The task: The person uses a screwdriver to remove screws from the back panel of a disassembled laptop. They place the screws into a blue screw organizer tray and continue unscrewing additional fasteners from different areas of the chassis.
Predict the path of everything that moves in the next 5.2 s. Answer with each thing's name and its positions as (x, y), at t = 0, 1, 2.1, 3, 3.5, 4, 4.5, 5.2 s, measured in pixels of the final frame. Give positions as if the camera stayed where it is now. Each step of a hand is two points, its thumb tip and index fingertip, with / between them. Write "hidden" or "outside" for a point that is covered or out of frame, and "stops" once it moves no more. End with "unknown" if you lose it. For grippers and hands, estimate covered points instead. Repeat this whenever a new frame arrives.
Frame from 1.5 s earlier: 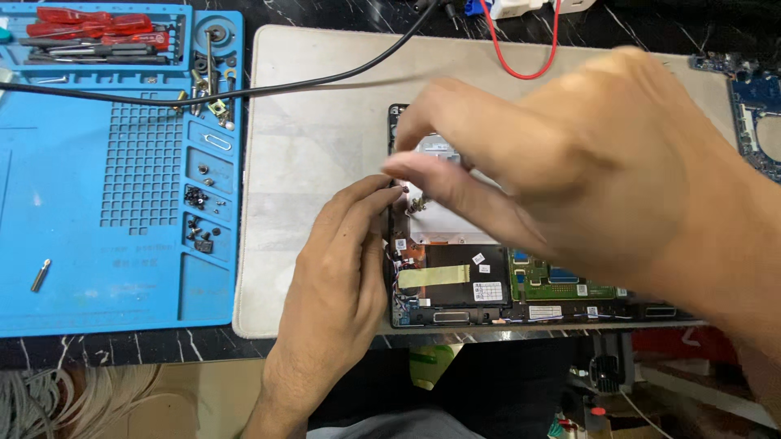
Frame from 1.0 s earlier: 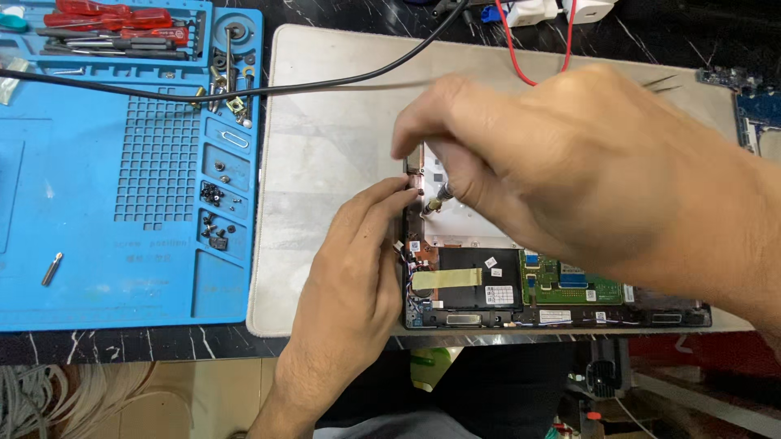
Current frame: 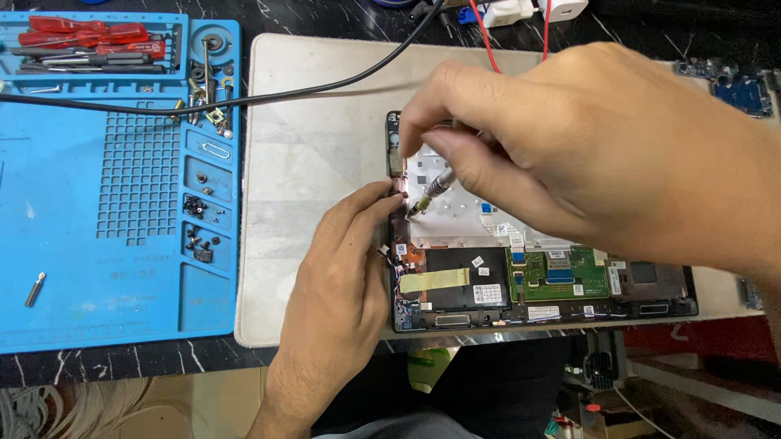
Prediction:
silver precision screwdriver: (448, 177) (471, 175) (492, 175) (530, 164) (477, 180) (446, 179) (468, 174) (606, 221)
left hand: (365, 254)/(400, 196) (369, 250)/(400, 197) (369, 252)/(400, 197) (391, 227)/(383, 205) (317, 219)/(311, 210) (206, 209)/(211, 206) (158, 215)/(170, 188) (480, 269)/(463, 234)
right hand: (454, 154)/(427, 142) (488, 195)/(432, 152) (491, 202)/(451, 148) (585, 124)/(591, 123) (529, 145)/(532, 142) (490, 145)/(503, 142) (514, 140)/(529, 138) (659, 183)/(684, 179)

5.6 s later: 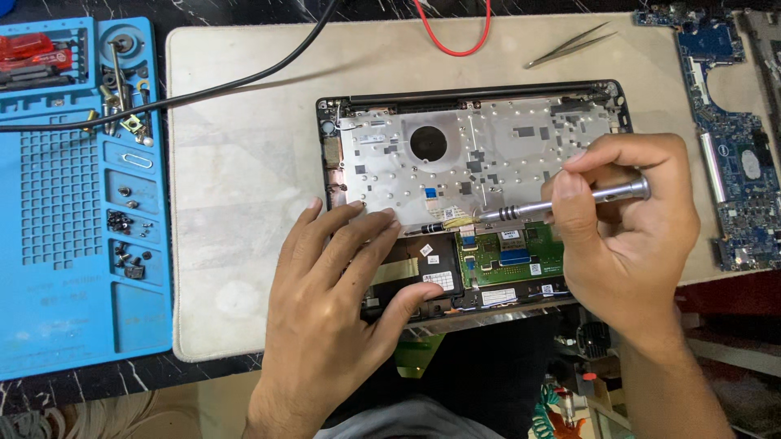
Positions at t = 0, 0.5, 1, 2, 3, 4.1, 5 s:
silver precision screwdriver: (527, 210) (525, 210) (484, 225) (433, 218) (416, 238) (438, 211) (516, 179)
left hand: (439, 284)/(399, 231) (436, 285)/(396, 232) (409, 262)/(398, 219) (445, 200)/(429, 210) (436, 221)/(451, 201) (458, 225)/(456, 204) (376, 230)/(372, 218)
right hand: (565, 173)/(587, 164) (568, 172)/(592, 160) (494, 204)/(467, 171) (430, 155)/(392, 101) (420, 155)/(370, 84) (439, 153)/(389, 81) (575, 134)/(583, 133)

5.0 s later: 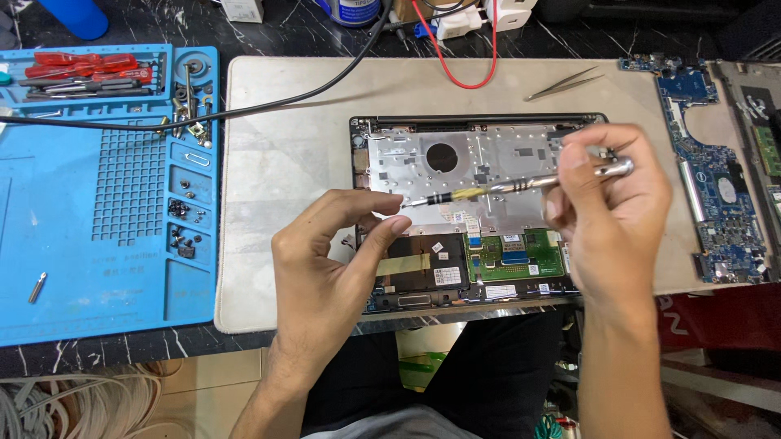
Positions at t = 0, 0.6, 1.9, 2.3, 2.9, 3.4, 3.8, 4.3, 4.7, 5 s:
silver precision screwdriver: (519, 184) (421, 192) (522, 212) (565, 212) (567, 213) (571, 212) (541, 209) (501, 206) stops
left hand: (403, 216)/(399, 206) (194, 201)/(191, 202) (427, 229)/(431, 216) (452, 231)/(464, 228) (420, 235)/(462, 221) (430, 231)/(463, 221) (427, 228)/(455, 219) (477, 225)/(485, 196) (492, 198)/(481, 213) (505, 200)/(509, 200)
right hand: (566, 147)/(573, 148) (458, 166)/(470, 167) (566, 197)/(586, 183) (563, 209)/(613, 180) (570, 201)/(630, 180) (540, 208)/(586, 194) (473, 166)/(491, 161) (481, 163)/(504, 159) (468, 163)/(496, 169) (493, 149)/(518, 168)

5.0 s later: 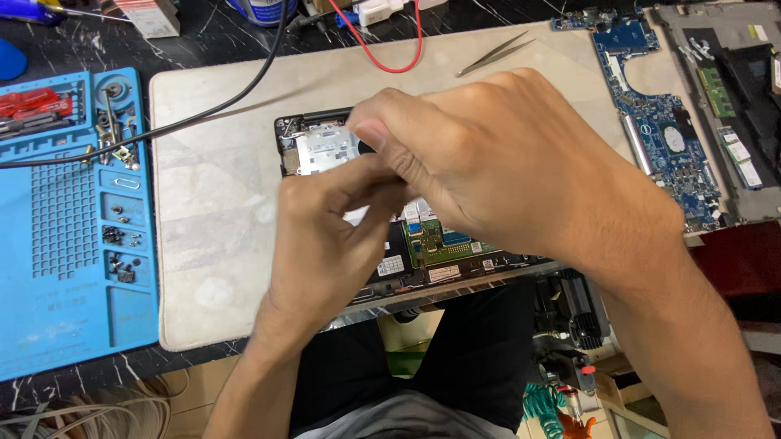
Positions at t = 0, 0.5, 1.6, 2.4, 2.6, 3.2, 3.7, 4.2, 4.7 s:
silver precision screwdriver: (406, 191) (405, 191) (414, 185) (470, 196) (481, 193) (446, 192) (342, 207) (358, 189) (519, 196)
left hand: (415, 184)/(417, 184) (424, 190)/(402, 187) (426, 198)/(413, 168) (401, 225)/(394, 220) (398, 218)/(392, 224) (281, 224)/(291, 221) (118, 249)/(115, 247) (141, 243)/(140, 232) (405, 223)/(428, 200)
right hand: (380, 136)/(413, 151) (384, 144)/(404, 146) (402, 131)/(397, 122) (487, 190)/(480, 153) (501, 184)/(499, 159) (488, 172)/(505, 166) (364, 181)/(387, 176) (383, 162)/(408, 157) (554, 183)/(570, 172)

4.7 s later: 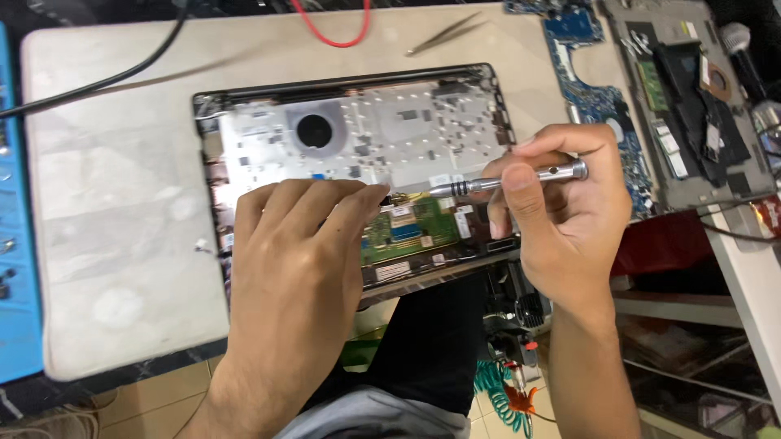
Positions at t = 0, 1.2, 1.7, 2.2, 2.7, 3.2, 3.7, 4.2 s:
silver precision screwdriver: (476, 185) (469, 170) (433, 164) (414, 167) (418, 168) (422, 169) (437, 149) (440, 151)
left hand: (353, 216)/(378, 191) (367, 197)/(397, 190) (360, 202)/(389, 191) (342, 189)/(369, 175) (350, 192)/(374, 177) (349, 205)/(382, 180) (351, 201)/(384, 182) (353, 199)/(383, 183)
right hand: (512, 171)/(528, 160) (480, 143)/(483, 127) (409, 150)/(420, 133) (401, 133)/(383, 118) (422, 142)/(386, 114) (421, 146)/(393, 125) (418, 165)/(410, 128) (428, 173)/(415, 120)

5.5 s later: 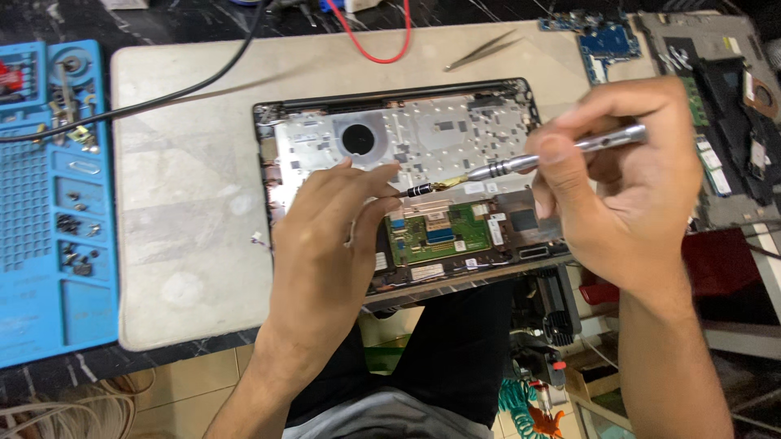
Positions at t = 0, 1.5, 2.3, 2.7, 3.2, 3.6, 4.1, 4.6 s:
silver precision screwdriver: (517, 165) (306, 163) (587, 189) (562, 188) (559, 190) (531, 174) (496, 169) (508, 164)
left hand: (385, 196)/(393, 173) (74, 240)/(50, 216) (466, 243)/(450, 194) (479, 257)/(447, 196) (479, 258)/(447, 200) (476, 256)/(448, 201) (472, 259)/(447, 200) (474, 266)/(447, 203)
right hand: (544, 139)/(572, 123) (325, 131)/(362, 126) (627, 162)/(653, 158) (588, 166)/(610, 162) (581, 172)/(603, 163) (503, 191)/(504, 168) (509, 148)/(476, 118) (501, 127)/(488, 123)

